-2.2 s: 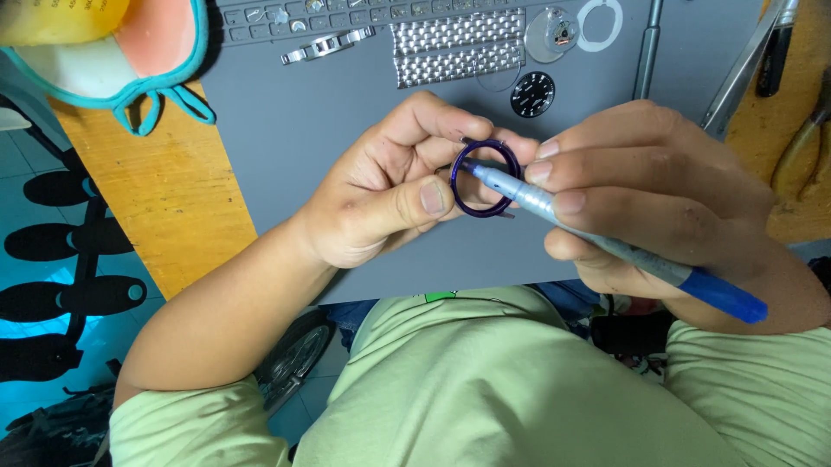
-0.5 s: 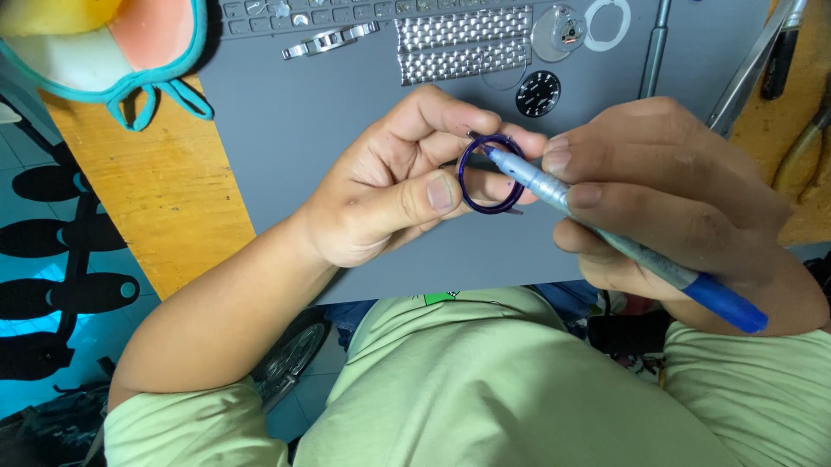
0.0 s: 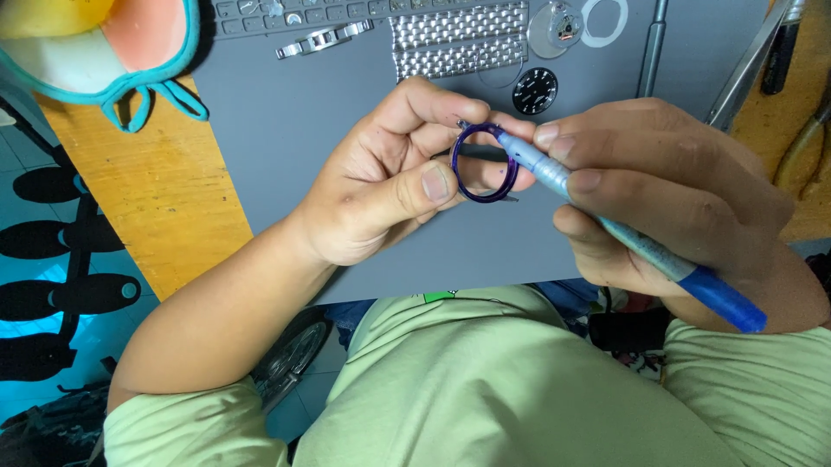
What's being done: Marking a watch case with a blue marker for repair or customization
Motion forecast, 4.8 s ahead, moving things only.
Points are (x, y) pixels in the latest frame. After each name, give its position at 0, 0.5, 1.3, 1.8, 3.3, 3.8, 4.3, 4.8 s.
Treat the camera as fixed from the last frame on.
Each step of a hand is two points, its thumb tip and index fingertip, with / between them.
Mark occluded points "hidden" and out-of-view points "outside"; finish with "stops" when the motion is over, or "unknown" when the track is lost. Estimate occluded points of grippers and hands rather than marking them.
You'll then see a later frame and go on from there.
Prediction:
purple-inked watch case: (484, 163) (485, 169) (486, 153) (490, 152) (473, 193) (480, 194) stops
blue and silver marker: (628, 231) (608, 236) (641, 231) (642, 231) (643, 275) (644, 254) (633, 246) (628, 252)
left hand: (445, 180)/(475, 122) (447, 175)/(475, 124) (464, 181)/(476, 117) (477, 190)/(482, 116) (437, 183)/(499, 143) (435, 186)/(503, 145) (432, 181)/(505, 151) (431, 183)/(501, 153)
right hand: (556, 220)/(574, 187) (546, 229)/(558, 194) (566, 216)/(575, 179) (569, 209)/(578, 176) (576, 281)/(568, 240) (566, 271)/(567, 233) (568, 254)/(566, 225) (560, 266)/(555, 230)

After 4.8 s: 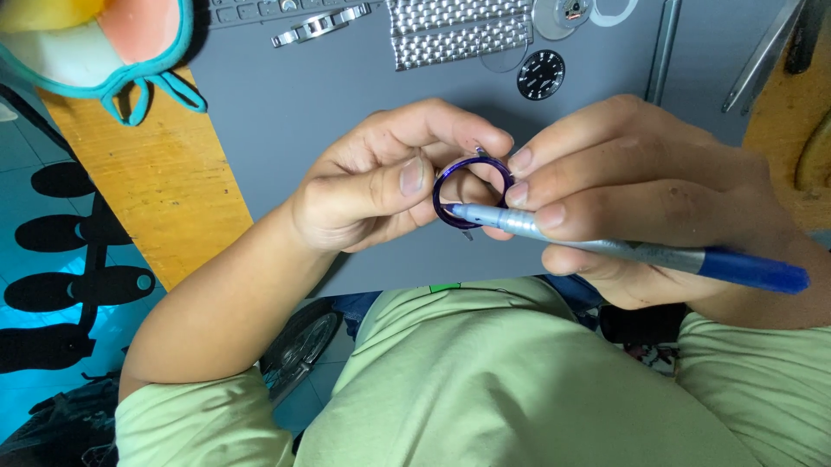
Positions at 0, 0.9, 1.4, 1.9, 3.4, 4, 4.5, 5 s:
purple-inked watch case: (473, 192) (474, 198) (481, 206) (463, 185) (448, 133) (453, 128) (449, 124) (447, 123)
blue and silver marker: (626, 246) (637, 250) (654, 245) (639, 262) (603, 270) (601, 263) (603, 257) (610, 256)
left hand: (422, 175)/(496, 143) (427, 185)/(502, 150) (436, 195)/(505, 163) (416, 177)/(482, 131) (402, 130)/(436, 93) (422, 138)/(433, 92) (414, 132)/(430, 86) (411, 126)/(427, 85)
right hand: (556, 261)/(550, 224) (559, 262)/(549, 221) (587, 265)/(564, 232) (576, 272)/(576, 235) (546, 271)/(564, 231) (543, 265)/(554, 223) (542, 256)/(555, 215) (542, 253)/(564, 213)

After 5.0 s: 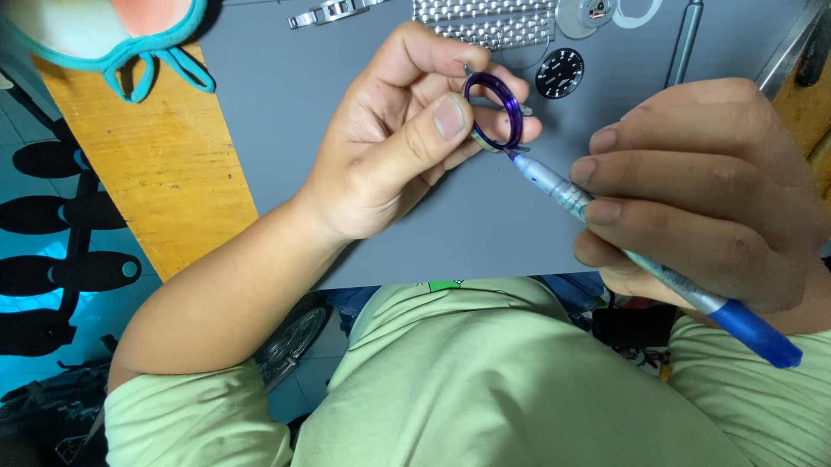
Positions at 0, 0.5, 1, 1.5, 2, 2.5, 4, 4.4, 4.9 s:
purple-inked watch case: (493, 113) (507, 121) (506, 119) (519, 137) (524, 149) (527, 155) (536, 150) stops
blue and silver marker: (652, 256) (654, 254) (663, 253) (681, 259) (688, 253) (699, 261) (732, 237) (740, 242) (734, 262)
left hand: (456, 115)/(475, 73) (492, 149)/(484, 89) (498, 160)/(490, 82) (516, 186)/(515, 102) (523, 197)/(524, 114) (528, 196)/(528, 118) (537, 205)/(531, 105) (532, 207)/(523, 88) (538, 197)/(521, 121)
right hand: (576, 251)/(607, 211) (578, 247)/(602, 208) (582, 245)/(610, 204) (605, 251)/(620, 203) (603, 243)/(630, 195) (606, 259)/(633, 209) (631, 217)/(656, 175) (637, 226)/(663, 181) (626, 251)/(661, 208)

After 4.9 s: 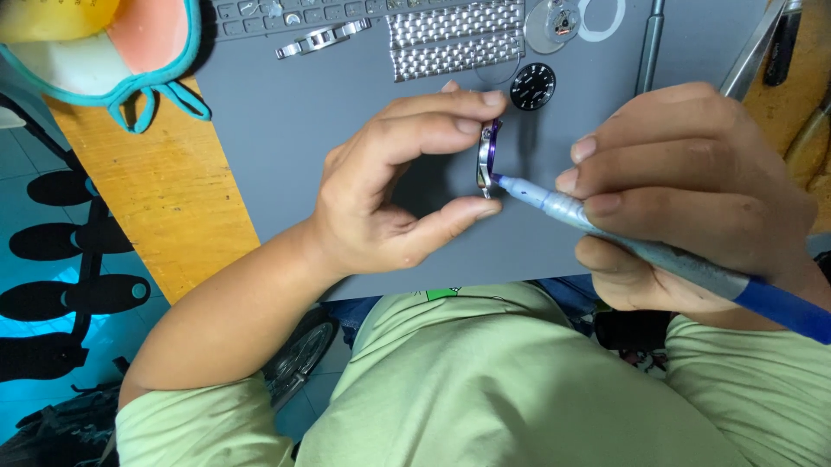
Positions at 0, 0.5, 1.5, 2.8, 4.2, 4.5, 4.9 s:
purple-inked watch case: (488, 157) (490, 170) (494, 172) (478, 170) (463, 193) (461, 188) (460, 184)
blue and silver marker: (667, 256) (674, 259) (676, 250) (732, 165) (695, 242) (685, 252) (680, 261)
left hand: (495, 204)/(469, 135) (499, 210)/(475, 152) (500, 219)/(475, 151) (438, 209)/(451, 143) (403, 193)/(461, 138) (405, 181)/(463, 132) (403, 176)/(459, 124)
right hand: (576, 250)/(600, 208) (581, 234)/(613, 207) (595, 240)/(605, 198) (687, 176)/(684, 131) (632, 243)/(638, 213) (611, 244)/(639, 227) (606, 258)/(633, 229)

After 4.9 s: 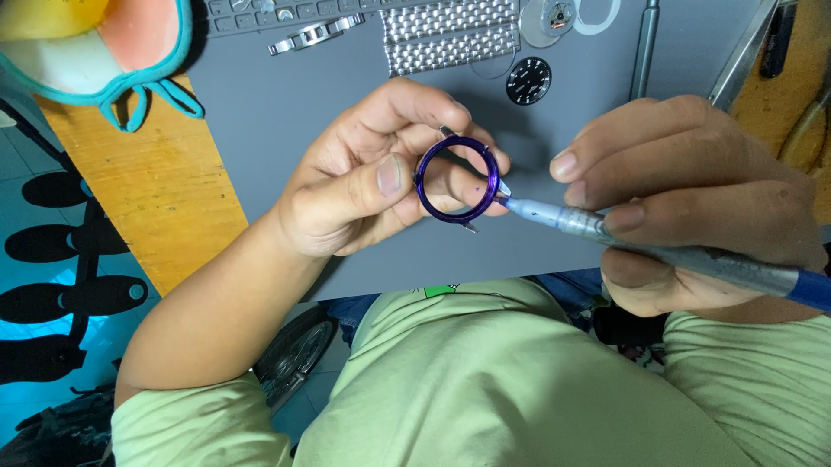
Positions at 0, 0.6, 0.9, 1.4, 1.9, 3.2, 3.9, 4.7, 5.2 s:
purple-inked watch case: (457, 179) (455, 164) (462, 164) (461, 163) (454, 147) (473, 168) (477, 173) stops
blue and silver marker: (678, 253) (668, 267) (664, 263) (650, 264) (652, 259) (637, 259) (634, 258) (651, 233) (669, 222)
left hand: (400, 171)/(456, 119) (400, 161)/(450, 108) (408, 170)/(453, 110) (412, 173)/(450, 111) (403, 151)/(439, 99) (433, 177)/(465, 121) (444, 190)/(470, 131) (453, 199)/(482, 136) (447, 194)/(474, 128)
right hand: (604, 251)/(631, 222) (581, 276)/(607, 231) (584, 279)/(603, 231) (560, 284)/(584, 232) (572, 273)/(598, 224) (552, 266)/(573, 225) (549, 262)/(569, 222) (569, 233)/(582, 189) (584, 219)/(597, 179)

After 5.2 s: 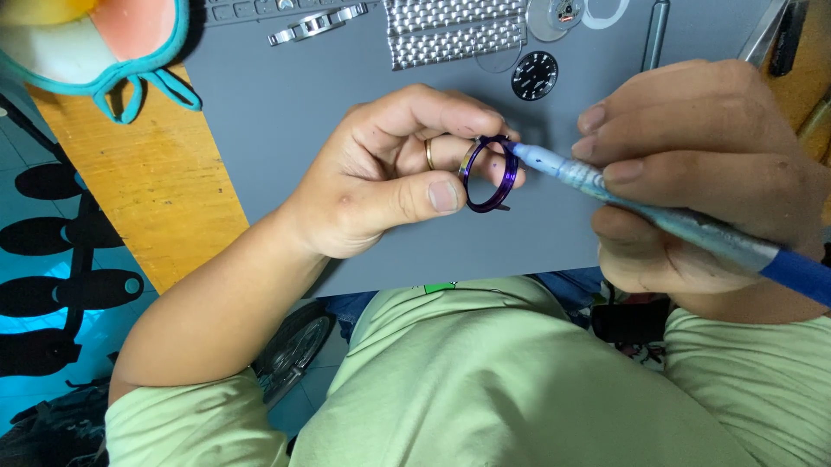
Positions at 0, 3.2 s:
purple-inked watch case: (490, 174) (458, 207)
blue and silver marker: (684, 223) (822, 7)
left hand: (455, 192)/(484, 124) (469, 212)/(492, 158)
right hand: (595, 219)/(609, 178) outside

